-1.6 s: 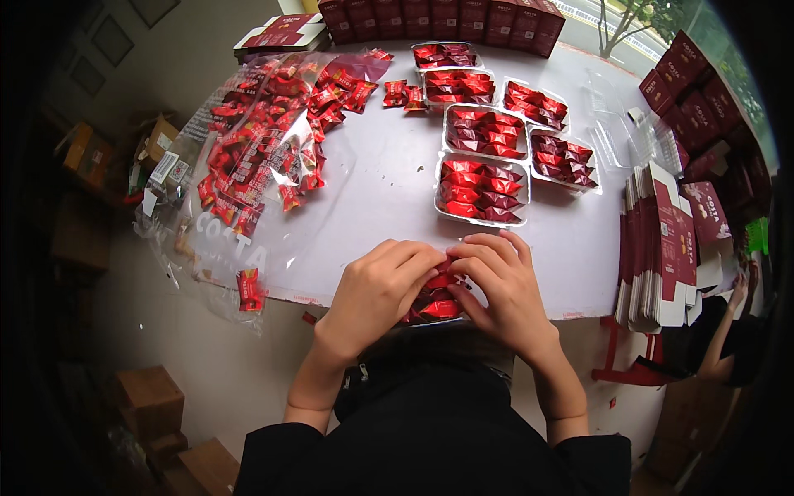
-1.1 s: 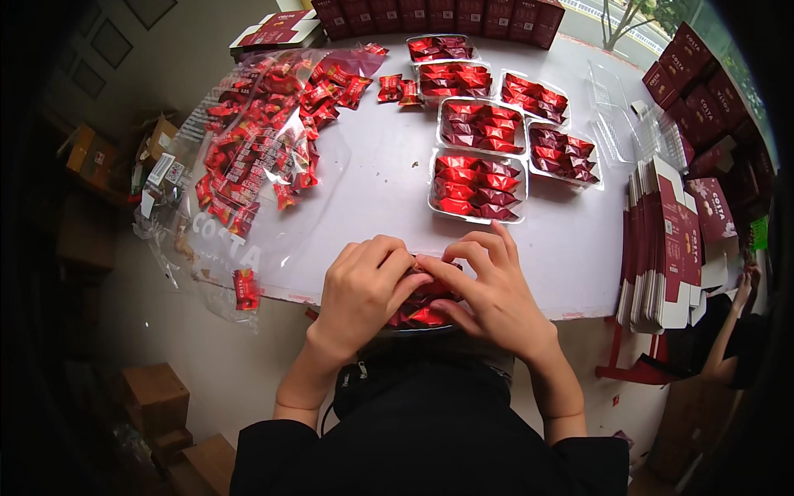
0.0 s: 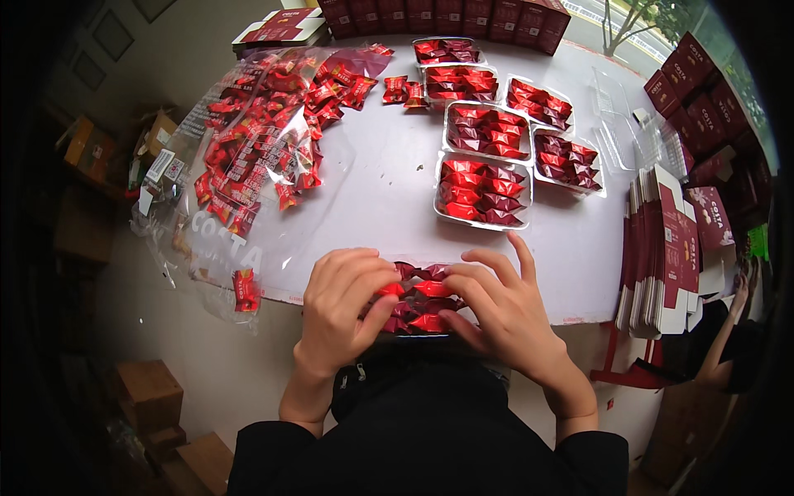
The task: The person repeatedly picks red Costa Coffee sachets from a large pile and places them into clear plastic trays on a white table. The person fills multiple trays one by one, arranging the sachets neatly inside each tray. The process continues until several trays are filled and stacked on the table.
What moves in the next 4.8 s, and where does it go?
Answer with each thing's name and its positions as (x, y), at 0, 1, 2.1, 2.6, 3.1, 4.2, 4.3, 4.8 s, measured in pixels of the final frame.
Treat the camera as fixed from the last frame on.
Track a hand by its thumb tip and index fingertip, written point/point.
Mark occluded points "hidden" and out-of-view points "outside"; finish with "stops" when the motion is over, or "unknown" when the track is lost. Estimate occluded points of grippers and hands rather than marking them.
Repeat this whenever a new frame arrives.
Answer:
clear plastic tray filled with red sachets: (416, 301) (472, 228) (501, 199) stops
clear plastic tray: (619, 145) (619, 145) (488, 108) (392, 251) (394, 259) (397, 259) (398, 259) (399, 266)
bunch of red coffee sachets: (404, 92) (404, 92) (404, 92) (400, 90) (402, 87) (354, 81) (341, 85) (355, 81)
left hand: (399, 297)/(393, 280) (447, 266)/(470, 230) (372, 286)/(339, 240) (388, 296)/(365, 282) (397, 306)/(374, 295) (397, 304)/(375, 296) (398, 304)/(375, 296) (396, 301)/(378, 289)

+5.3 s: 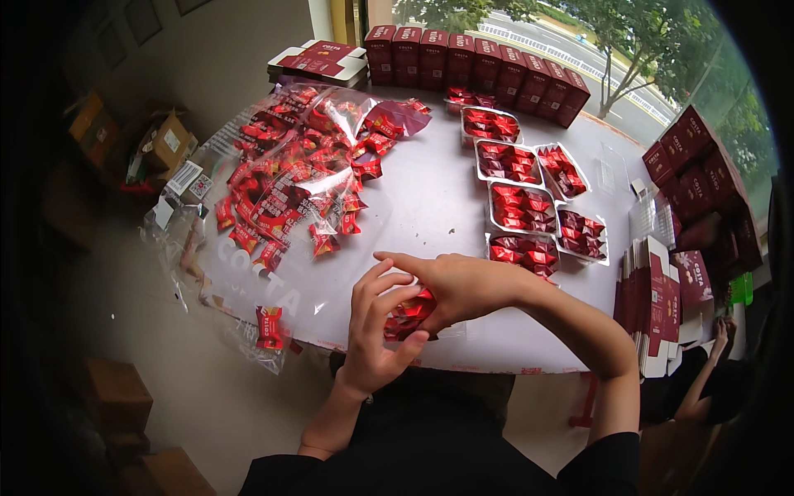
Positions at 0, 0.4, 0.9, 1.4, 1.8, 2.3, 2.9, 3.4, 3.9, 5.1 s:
clear plastic tray: (422, 320) (416, 315) (424, 321) (424, 323) (421, 328) (439, 323) (439, 302) (440, 313) (446, 318) (434, 316)
bunch of red coffee sachets: (409, 311) (411, 305) (421, 315) (425, 314) (432, 320) (449, 315) (452, 298) (438, 309) (427, 311) (424, 310)
bunch of red and maroon coffee sachets: hidden hidden hidden hidden hidden hidden hidden hidden (364, 163) (350, 181)
left hand: (429, 332)/(407, 288) (416, 294)/(407, 284) (405, 294)/(415, 277) (403, 300)/(420, 271) (430, 358)/(418, 305) (430, 352)/(423, 306) (421, 335)/(422, 300) (422, 341)/(424, 314) (426, 349)/(432, 320) (425, 348)/(432, 319)
right hand: (424, 331)/(384, 254) (412, 325)/(393, 240) (424, 326)/(423, 295) (420, 342)/(428, 302) (418, 346)/(428, 303) (653, 325)/(669, 306) (576, 315)/(585, 291) (362, 180)/(356, 165) (372, 177)/(371, 161) (346, 200)/(358, 174)

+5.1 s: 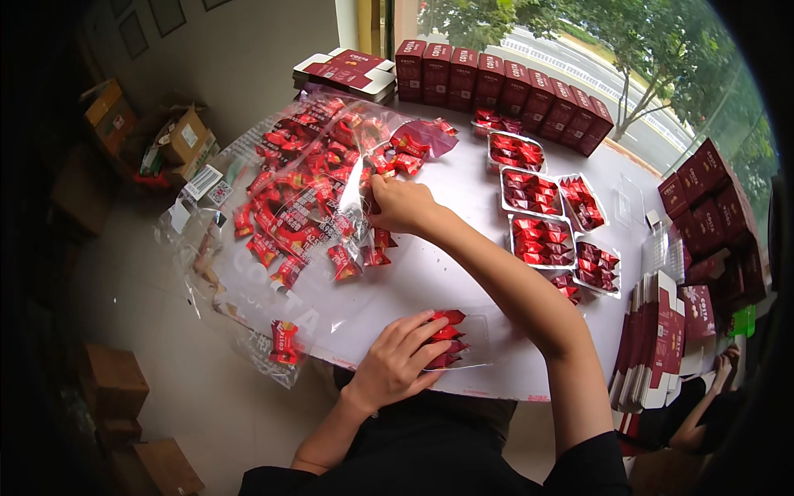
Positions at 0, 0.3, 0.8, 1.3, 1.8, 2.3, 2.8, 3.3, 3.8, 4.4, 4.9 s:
clear plastic tray: (449, 340) (461, 343) (454, 347) (451, 351) (452, 354) (457, 353) (452, 360) (461, 368) (463, 369) (465, 381) (460, 384)
bunch of red coffee sachets: (444, 339) (445, 339) (441, 340) (442, 345) (444, 346) (445, 346) (430, 349) (439, 354) hidden hidden hidden
bunch of red and maroon coffee sachets: (372, 198) (443, 200) (451, 226) (375, 214) (395, 203) (415, 221) (471, 353) (461, 364) (470, 363) (476, 377) (468, 376)
left hand: (437, 370)/(447, 344) (438, 371)/(445, 344) (436, 373)/(440, 346) (439, 374)/(440, 350) (441, 377)/(446, 352) (442, 376)/(445, 351) (445, 386)/(437, 351) (470, 374)/(468, 337) (465, 368)/(474, 341) (453, 373)/(479, 336) (455, 355)/(470, 338)
right hand: (368, 217)/(381, 191) (434, 225)/(436, 190) (444, 251)/(446, 209) (371, 239)/(388, 208) (389, 220)/(402, 188) (419, 242)/(416, 206) (476, 372)/(459, 323) (466, 384)/(452, 338) (479, 367)/(480, 344) (492, 382)/(495, 350) (471, 384)/(488, 350)

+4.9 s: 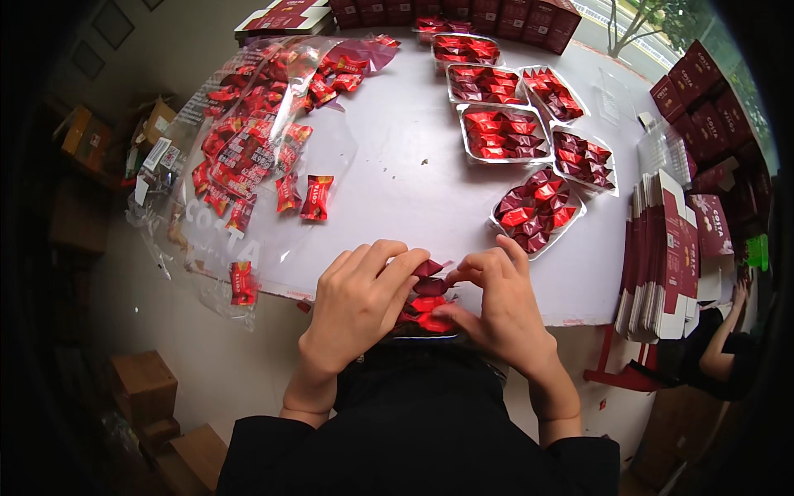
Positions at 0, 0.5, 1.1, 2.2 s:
left hand: (412, 274)/(424, 251) (422, 274)/(432, 255) (425, 287)/(435, 266) (434, 342)/(425, 303)
right hand: (439, 309)/(451, 266) (436, 313)/(437, 286) (437, 314)/(443, 302) (454, 294)/(448, 283)

